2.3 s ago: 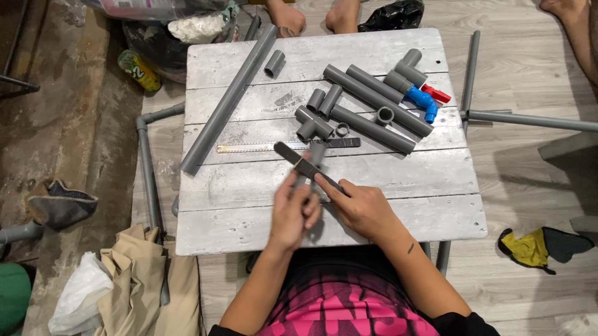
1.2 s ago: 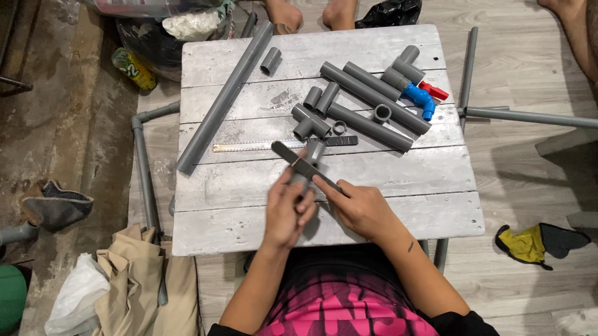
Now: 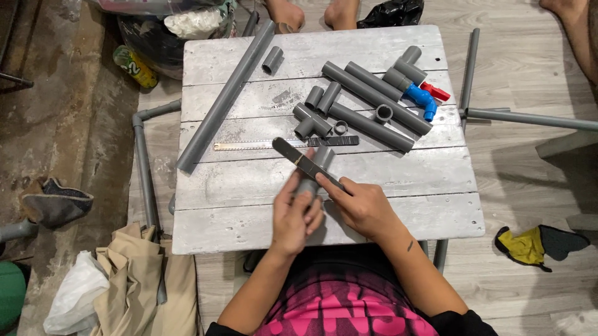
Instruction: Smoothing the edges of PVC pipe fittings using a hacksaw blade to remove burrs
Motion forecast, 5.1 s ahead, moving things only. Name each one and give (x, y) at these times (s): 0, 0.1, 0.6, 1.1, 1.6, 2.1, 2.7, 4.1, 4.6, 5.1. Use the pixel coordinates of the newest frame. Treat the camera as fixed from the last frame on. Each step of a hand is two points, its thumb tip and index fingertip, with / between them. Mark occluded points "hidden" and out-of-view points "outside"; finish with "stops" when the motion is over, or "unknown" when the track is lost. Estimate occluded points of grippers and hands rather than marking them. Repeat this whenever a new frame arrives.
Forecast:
gray PVC tee fitting: (314, 174) (299, 165) (315, 179) (329, 183) (331, 185) (333, 186) (332, 185) (315, 176) (321, 189) (320, 188)
flat dark file with rubber band: (309, 167) (308, 167) (336, 147) (318, 161) (318, 166) (326, 162) (330, 160) (310, 177) (317, 164) (320, 159)
left hand: (309, 187)/(313, 156) (294, 185)/(289, 149) (296, 192)/(305, 153) (312, 196)/(328, 168) (319, 184)/(331, 171) (321, 188)/(331, 172) (337, 203)/(334, 170) (312, 184)/(320, 191) (329, 193)/(326, 185) (337, 194)/(324, 175)
right hand: (334, 194)/(315, 174) (332, 194)/(313, 174) (351, 185)/(339, 155) (341, 193)/(326, 169) (343, 196)/(328, 174) (348, 192)/(335, 170) (351, 189)/(337, 167) (339, 197)/(316, 184) (343, 196)/(324, 174) (343, 193)/(328, 166)

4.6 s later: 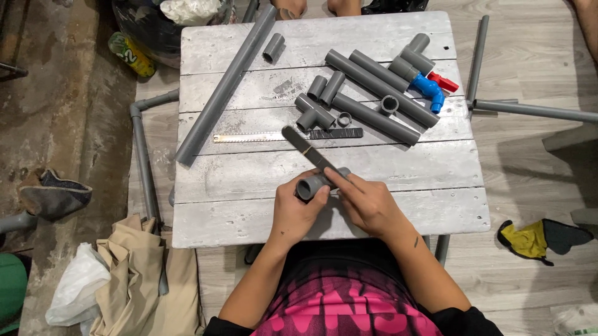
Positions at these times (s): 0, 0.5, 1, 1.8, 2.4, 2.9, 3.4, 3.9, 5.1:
flat dark file with rubber band: (316, 158) (319, 152) (313, 162) (318, 163) (323, 166) (318, 165) (320, 164) (329, 158) (322, 164)
left hand: (328, 187)/(324, 179) (336, 189)/(323, 169) (327, 182)/(312, 172) (347, 196)/(330, 185) (344, 199)/(328, 180) (341, 191)/(324, 178) (346, 193)/(328, 183) (346, 195)/(329, 178) (349, 192)/(333, 187)
right hand: (342, 190)/(323, 168) (343, 188)/(327, 160) (340, 194)/(323, 168) (348, 196)/(330, 170) (355, 199)/(337, 173) (351, 200)/(331, 173) (349, 197)/(332, 170) (360, 194)/(343, 164) (351, 201)/(335, 173)

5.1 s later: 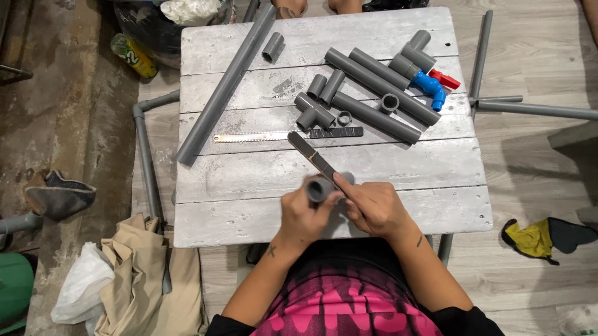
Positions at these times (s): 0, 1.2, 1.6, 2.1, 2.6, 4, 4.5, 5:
gray PVC tee fitting: (327, 188) (319, 184) (320, 187) (312, 188) (305, 185) (317, 192) (318, 184) (328, 192)
flat dark file with rubber band: (321, 164) (319, 166) (319, 160) (316, 164) (315, 173) (330, 164) (323, 180) (315, 175)
left hand: (348, 192)/(333, 188) (339, 190)/(323, 181) (344, 192)/(326, 192) (339, 186)/(318, 202) (320, 179)/(309, 199) (332, 214)/(320, 174) (329, 206)/(316, 178) (345, 212)/(329, 185)
right hand: (351, 202)/(334, 174) (347, 204)/(332, 178) (344, 198)/(331, 171) (342, 199)/(327, 176) (344, 204)/(327, 182) (360, 202)/(345, 176) (363, 215)/(340, 190) (354, 210)/(331, 186)

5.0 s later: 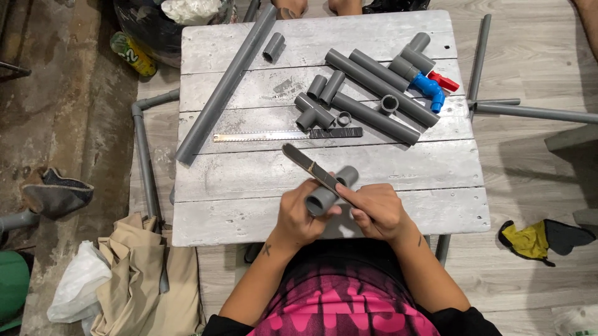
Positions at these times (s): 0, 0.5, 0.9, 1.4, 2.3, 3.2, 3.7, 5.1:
gray PVC tee fitting: (332, 190) (331, 191) (319, 181) (324, 184) (322, 185) (326, 188) (324, 189) (321, 185)
flat dark file with rubber band: (320, 174) (318, 170) (316, 168) (319, 162) (321, 162) (317, 158) stops
left hand: (348, 210)/(332, 184) (348, 207)/(329, 191) (332, 197)/(319, 183) (339, 200)/(326, 181) (337, 199)/(326, 178) (343, 204)/(329, 184) (343, 201)/(326, 182) (339, 197)/(326, 176)
right hand: (357, 209)/(335, 184) (353, 208)/(333, 180) (353, 206)/(334, 179) (352, 203)/(336, 174) (347, 205)/(333, 177) (347, 200)/(331, 172) stops

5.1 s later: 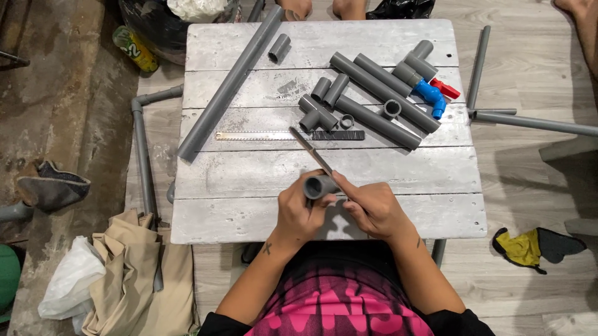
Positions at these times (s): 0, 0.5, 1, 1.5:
flat dark file with rubber band: (320, 161) (320, 160) (320, 164) (340, 161)
right hand: (348, 200)/(335, 171) (349, 201)/(336, 171) (347, 203)/(334, 174) (365, 199)/(357, 175)

